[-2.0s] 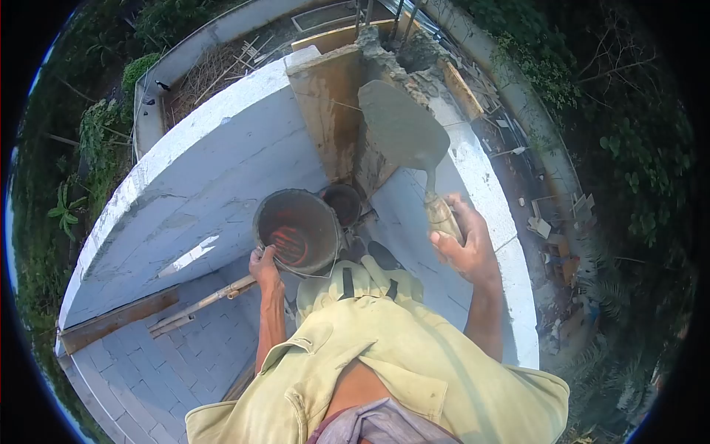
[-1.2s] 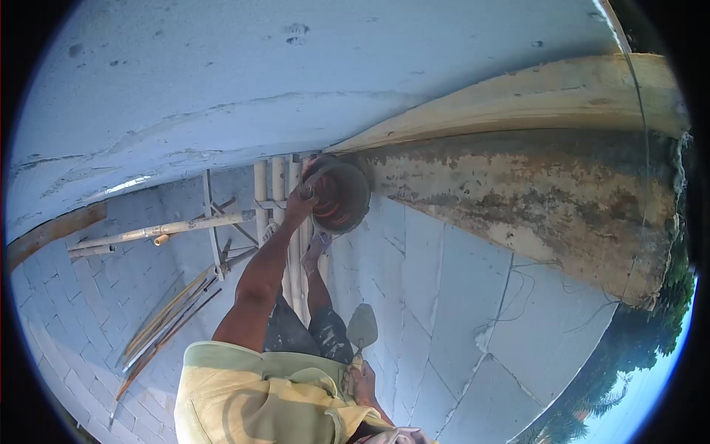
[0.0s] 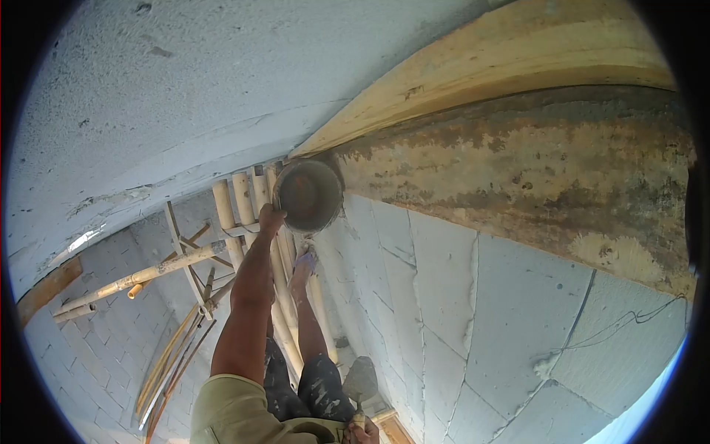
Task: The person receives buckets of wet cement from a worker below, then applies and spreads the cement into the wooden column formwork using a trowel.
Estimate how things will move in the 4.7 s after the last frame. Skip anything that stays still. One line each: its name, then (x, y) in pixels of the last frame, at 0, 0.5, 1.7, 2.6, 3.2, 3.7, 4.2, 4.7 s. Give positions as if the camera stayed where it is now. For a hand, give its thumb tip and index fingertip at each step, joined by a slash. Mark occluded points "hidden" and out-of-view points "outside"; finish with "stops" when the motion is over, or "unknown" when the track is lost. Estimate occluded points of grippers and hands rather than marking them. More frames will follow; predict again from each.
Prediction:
cement trowel with wooden handle: (361, 384) (381, 397) outside outside stops
cement-stained orange bucket: (307, 195) (301, 275) hidden (604, 368) (565, 424) (547, 432) hidden hidden
second cement-stained bucket: (307, 198) (324, 312) hidden (605, 309) (566, 416) hidden hidden hidden
left hand: (285, 212)/(278, 209) (278, 283)/(272, 258) unknown
right hand: (352, 422)/(351, 420) (350, 440)/(355, 433) outside outside stops

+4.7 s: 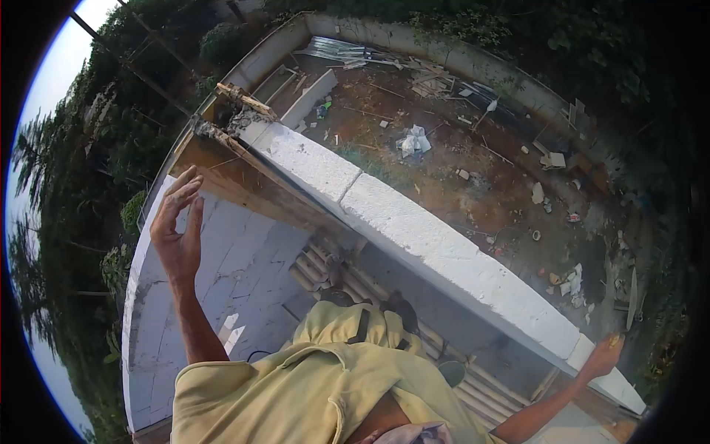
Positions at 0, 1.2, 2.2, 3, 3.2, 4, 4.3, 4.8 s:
cement trowel with wooden handle: (629, 305) (226, 99) (264, 103) (299, 83) (289, 78) (279, 74) (278, 70) (293, 69)
left hand: (197, 196)/(197, 177) (163, 183)/(161, 179) (165, 185)/(166, 183) (165, 182)/(168, 186) (164, 182)/(166, 185) (158, 176)/(157, 173) (152, 126)/(145, 110) (161, 100)/(150, 93)
right hand: (612, 331)/(619, 332) (230, 119)/(226, 100) (252, 125)/(256, 115) (284, 114)/(297, 120) (274, 109)/(286, 119) (273, 109)/(281, 114) (274, 108)/(281, 112) (284, 111)/(301, 110)

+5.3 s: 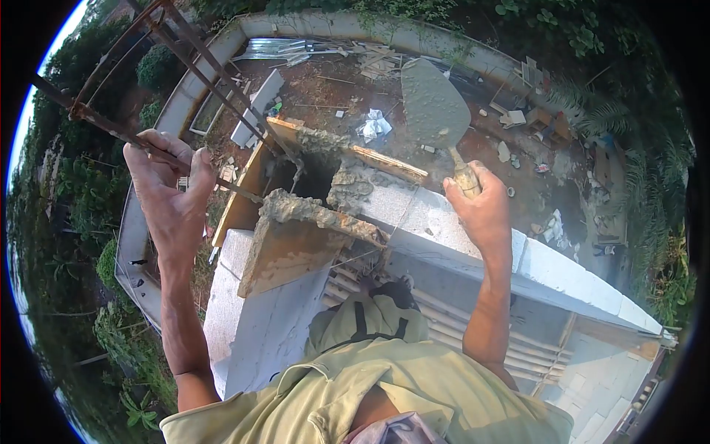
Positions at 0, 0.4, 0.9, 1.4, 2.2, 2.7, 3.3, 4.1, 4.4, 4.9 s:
cement trowel with wooden handle: (438, 113) (433, 114) (446, 115) (435, 119) (353, 163) (362, 172) (357, 187) (354, 148) (344, 175) (337, 158)
left hand: (203, 151)/(168, 137) (199, 147)/(171, 138) (200, 149)/(172, 147) (202, 139)/(178, 131) (267, 223)/(230, 201) (266, 221)/(227, 201) (264, 227)/(225, 209) (263, 229)/(231, 205) (265, 228)/(237, 203) (265, 228)/(237, 202)
right hand: (447, 180)/(459, 178) (445, 182)/(456, 180) (450, 184)/(460, 183) (455, 187)/(460, 167) (361, 159)/(365, 165) (365, 182)/(370, 189) (363, 185)/(369, 191) (357, 172)/(361, 175) (355, 174)/(360, 175) (353, 164)/(357, 167)

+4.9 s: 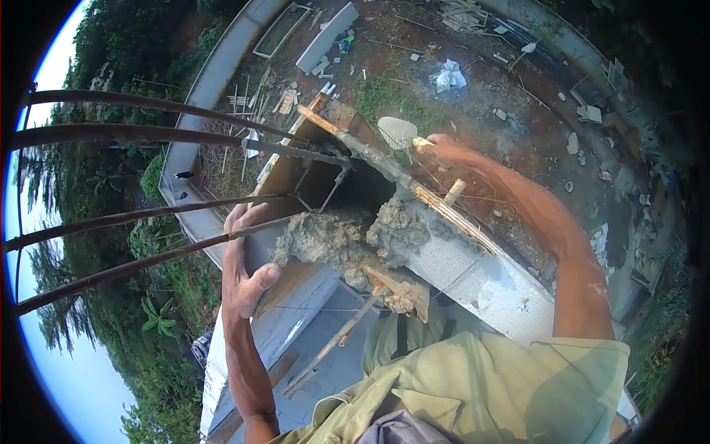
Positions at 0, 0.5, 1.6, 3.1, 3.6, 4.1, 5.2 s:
cement trowel with wooden handle: (401, 134) (407, 141) (615, 286) (618, 299) (617, 295) (616, 295) (627, 253)
right hand: (419, 147)/(422, 149) (438, 157)/(439, 149) (605, 326)/(610, 318) (606, 328)/(608, 324) (606, 330)/(608, 323) (599, 329)/(606, 325) (605, 292)/(610, 282)

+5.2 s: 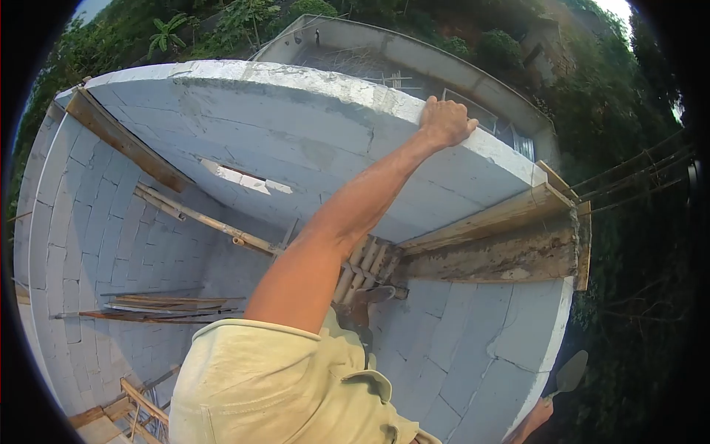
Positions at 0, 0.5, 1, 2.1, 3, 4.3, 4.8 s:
cement trowel with wooden handle: (569, 375) (569, 376) hidden (567, 376) (567, 381) (561, 399) (571, 375)

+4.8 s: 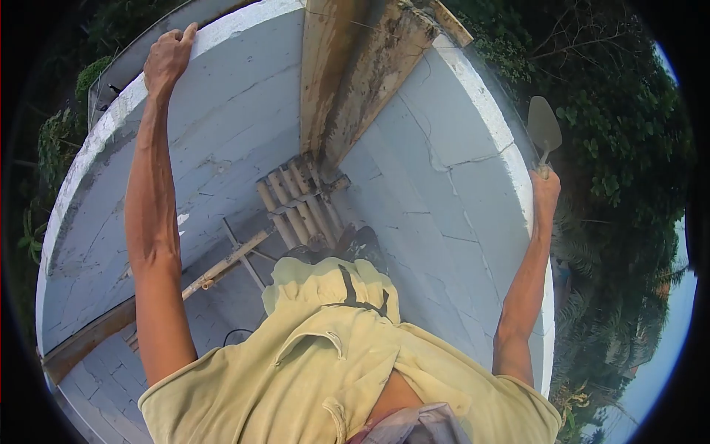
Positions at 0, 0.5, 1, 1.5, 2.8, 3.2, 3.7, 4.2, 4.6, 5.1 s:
cement trowel with wooden handle: (544, 130) (544, 131) (532, 120) (531, 122) outside (409, 5) outside outside outside outside
left hand: (193, 24)/(183, 38) (187, 21)/(174, 26) (378, 255)/(363, 262) (377, 247)/(367, 254) (275, 289)/(273, 292) (257, 255)/(266, 259) (261, 260)/(265, 263) (264, 259)/(270, 262) (254, 261)/(260, 261) (265, 265)/(272, 267)
right hand: (532, 168)/(536, 171) (540, 172)/(543, 174) (543, 168)/(545, 166) (535, 162)/(542, 157) (471, 8)/outside (456, 2)/outside (455, 2)/outside (443, 9)/(452, 4) (473, 10)/(483, 14) (437, 14)/(444, 9)

